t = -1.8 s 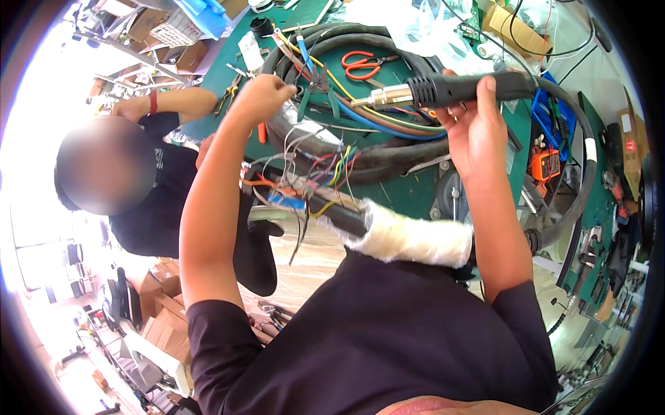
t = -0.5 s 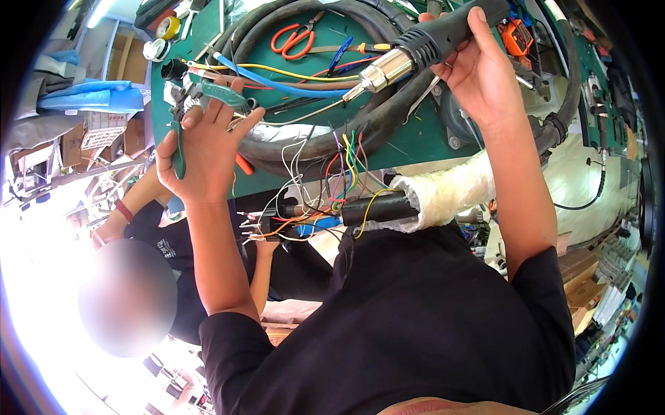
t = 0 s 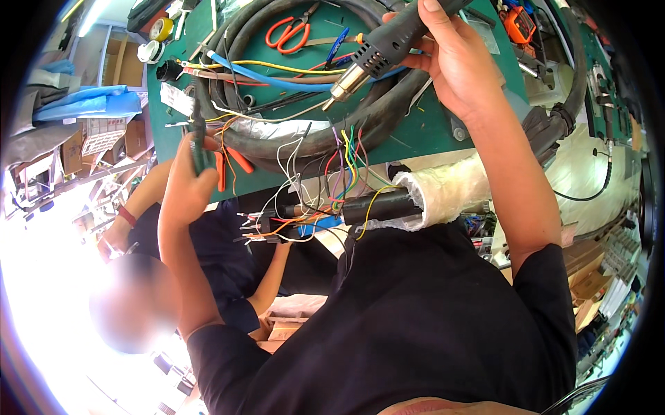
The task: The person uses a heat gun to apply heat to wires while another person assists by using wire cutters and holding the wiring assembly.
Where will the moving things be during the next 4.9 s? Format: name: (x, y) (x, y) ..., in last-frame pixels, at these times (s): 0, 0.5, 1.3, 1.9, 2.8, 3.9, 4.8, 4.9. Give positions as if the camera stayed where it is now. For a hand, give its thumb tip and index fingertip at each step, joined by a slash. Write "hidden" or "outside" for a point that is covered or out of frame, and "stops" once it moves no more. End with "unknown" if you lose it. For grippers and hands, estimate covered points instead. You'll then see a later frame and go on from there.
green-handled wire cutters: (197, 135) (241, 133) (251, 130) (253, 130) (253, 131) (251, 142) (240, 129) (239, 130)
left hand: (211, 172)/(211, 147) (214, 148)/(224, 123) (231, 134)/(234, 107) (232, 132)/(239, 107) (232, 130)/(238, 111) (226, 142)/(230, 125) (213, 134)/(221, 106) (206, 141)/(218, 107)
right hand: outside/(407, 13) outside/(408, 18) (436, 1)/(408, 21) outside/(406, 16) outside/(411, 17) outside/(414, 16) (431, 4)/(411, 22) (436, 3)/(418, 21)

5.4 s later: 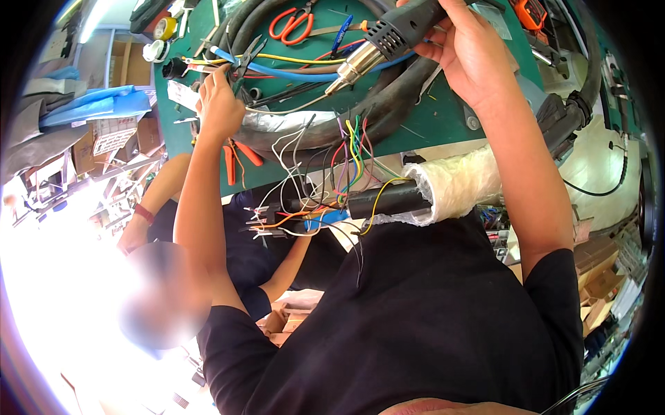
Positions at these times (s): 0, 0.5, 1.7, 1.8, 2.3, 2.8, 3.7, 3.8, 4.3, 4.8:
black heat gun with metal nozzle: (397, 31) (405, 31) (386, 37) (386, 38) (384, 38) (384, 39) (406, 22) (415, 14) hidden hidden
green-handled wire cutters: (239, 66) (253, 85) (265, 122) (267, 124) (268, 125) (270, 124) (258, 89) (254, 92) hidden hidden
left hand: (233, 99)/(227, 65) (232, 103)/(240, 84) (237, 132)/(241, 123) (238, 136)/(242, 125) (240, 135)/(244, 127) (246, 129)/(247, 128) (260, 113)/(244, 104) (257, 116)/(239, 105) outside unknown
right hand: outside/(424, 0) outside outside/(404, 2) outside/(406, 3) outside/(404, 2) outside/(402, 3) outside outside unknown

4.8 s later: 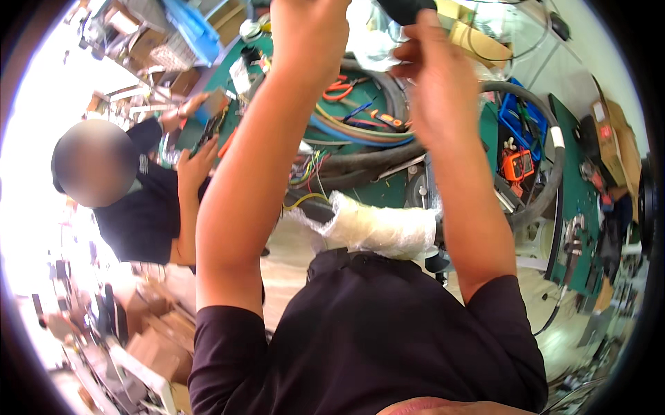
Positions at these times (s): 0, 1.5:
black heat gun with metal nozzle: (403, 8) (380, 53)
left hand: outside (233, 161)/(233, 163)
right hand: (417, 18)/(408, 19) (375, 100)/(383, 89)

